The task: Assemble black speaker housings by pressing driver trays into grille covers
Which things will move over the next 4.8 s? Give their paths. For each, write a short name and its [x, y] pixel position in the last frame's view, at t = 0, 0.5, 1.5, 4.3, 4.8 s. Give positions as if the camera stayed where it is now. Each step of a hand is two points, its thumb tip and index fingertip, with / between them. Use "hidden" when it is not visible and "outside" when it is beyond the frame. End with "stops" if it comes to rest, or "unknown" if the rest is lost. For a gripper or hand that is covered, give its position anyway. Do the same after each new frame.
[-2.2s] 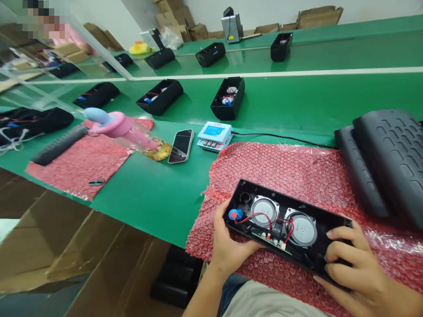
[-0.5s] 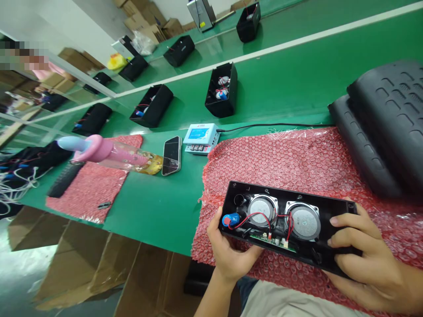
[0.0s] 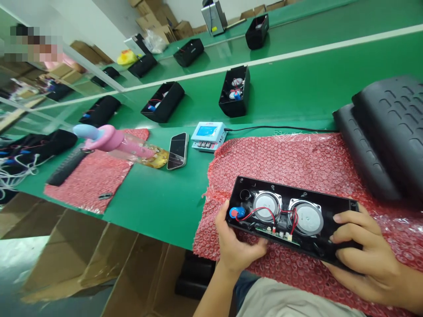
black speaker driver tray: [291, 218] [292, 218] [291, 217] [310, 316] hidden
black patterned grille cover: [394, 130] [394, 130] [394, 130] outside [288, 249]
left hand: [260, 232]/[225, 203] [260, 233]/[224, 204] [260, 229]/[233, 203] [247, 286]/[260, 203] [242, 249]/[262, 188]

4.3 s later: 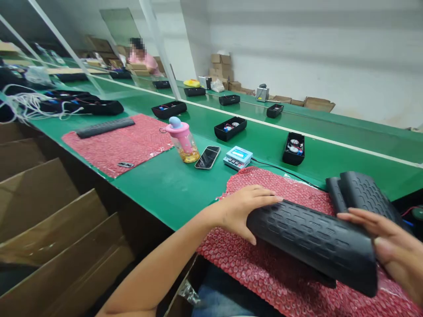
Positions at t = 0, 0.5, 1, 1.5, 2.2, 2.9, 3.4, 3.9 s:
black patterned grille cover: [312, 240] [296, 237] [295, 237] [295, 237] [295, 239] [301, 240] [294, 237] [281, 226]
left hand: [264, 253]/[286, 201] [256, 239]/[279, 201] [255, 239]/[278, 201] [254, 238]/[275, 201] [252, 237]/[273, 201] [251, 235]/[271, 200] stops

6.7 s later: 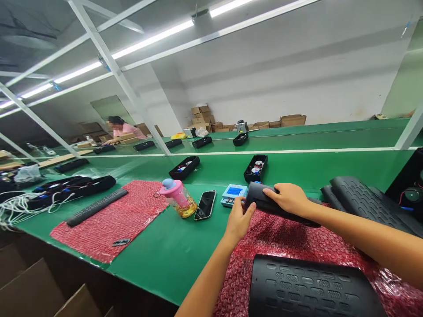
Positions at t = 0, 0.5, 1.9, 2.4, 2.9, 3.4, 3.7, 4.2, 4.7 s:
black speaker driver tray: [278, 204] [295, 215] [291, 217] [290, 210] stops
left hand: [252, 204]/[248, 201] [268, 213]/[265, 199] [272, 229]/[261, 197] [274, 231]/[265, 202] [275, 230]/[271, 208] stops
right hand: [264, 190]/[276, 200] [273, 209]/[286, 213] [287, 229]/[290, 231] [292, 225]/[291, 213] [294, 227]/[301, 232] stops

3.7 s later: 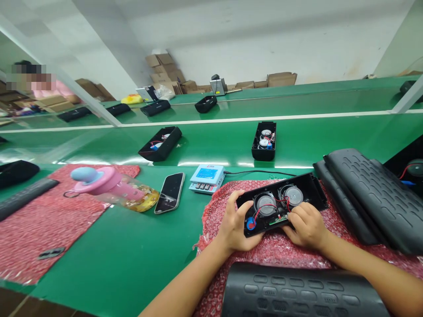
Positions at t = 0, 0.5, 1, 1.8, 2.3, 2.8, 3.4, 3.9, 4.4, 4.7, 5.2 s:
black speaker driver tray: [280, 203] [281, 203] [281, 204] [273, 198] [279, 205] [279, 207] [282, 228] stops
black patterned grille cover: [374, 198] [374, 198] [374, 198] [374, 198] [385, 182] [358, 172] [268, 202] [269, 202] [267, 204] [269, 203] [271, 203]
left hand: [258, 228]/[254, 204] [258, 228]/[254, 203] [259, 227]/[255, 201] [258, 221]/[252, 197] [255, 225]/[252, 210] [257, 227]/[250, 206] [252, 238]/[237, 183] [252, 235]/[241, 187] [251, 235]/[243, 188] [250, 230]/[243, 186] [250, 229]/[244, 186]
right hand: [282, 222]/[290, 226] [282, 222]/[290, 225] [281, 222]/[291, 226] [300, 215]/[307, 204] [368, 179]/[386, 154] [372, 164]/[316, 161] [293, 217]/[261, 186] [293, 220]/[263, 186] [294, 223]/[264, 187] [293, 221]/[263, 186] [292, 222]/[267, 189]

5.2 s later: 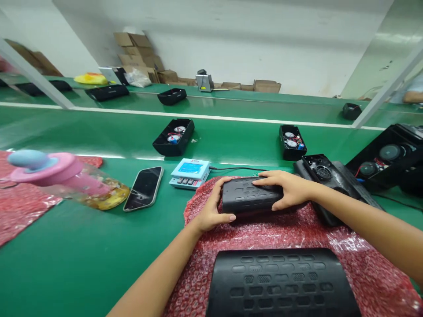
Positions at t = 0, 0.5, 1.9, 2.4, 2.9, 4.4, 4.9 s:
black patterned grille cover: [256, 195] [258, 194] [271, 201] [266, 196] stops
black speaker driver tray: [292, 142] [292, 142] [292, 142] hidden hidden [160, 245] [160, 245]
black speaker driver tray: [174, 137] [174, 137] [174, 137] [191, 131] [191, 128] outside outside
left hand: [237, 218]/[231, 179] [239, 216]/[232, 179] [274, 197]/[263, 160] [220, 143]/[203, 129] [195, 129]/[181, 123] outside [143, 229]/[140, 204]
right hand: [274, 211]/[253, 183] [266, 153]/[259, 136] [266, 173]/[260, 161] unknown

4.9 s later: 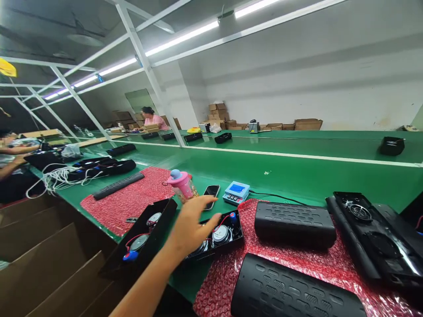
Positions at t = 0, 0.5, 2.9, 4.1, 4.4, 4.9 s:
black patterned grille cover: [294, 291] [294, 291] [292, 287] [295, 267] [294, 267] [297, 271]
black patterned grille cover: [294, 224] [295, 218] [298, 211] stops
left hand: [216, 212]/[215, 199] [281, 235]/[297, 202] [284, 220]/[295, 194] stops

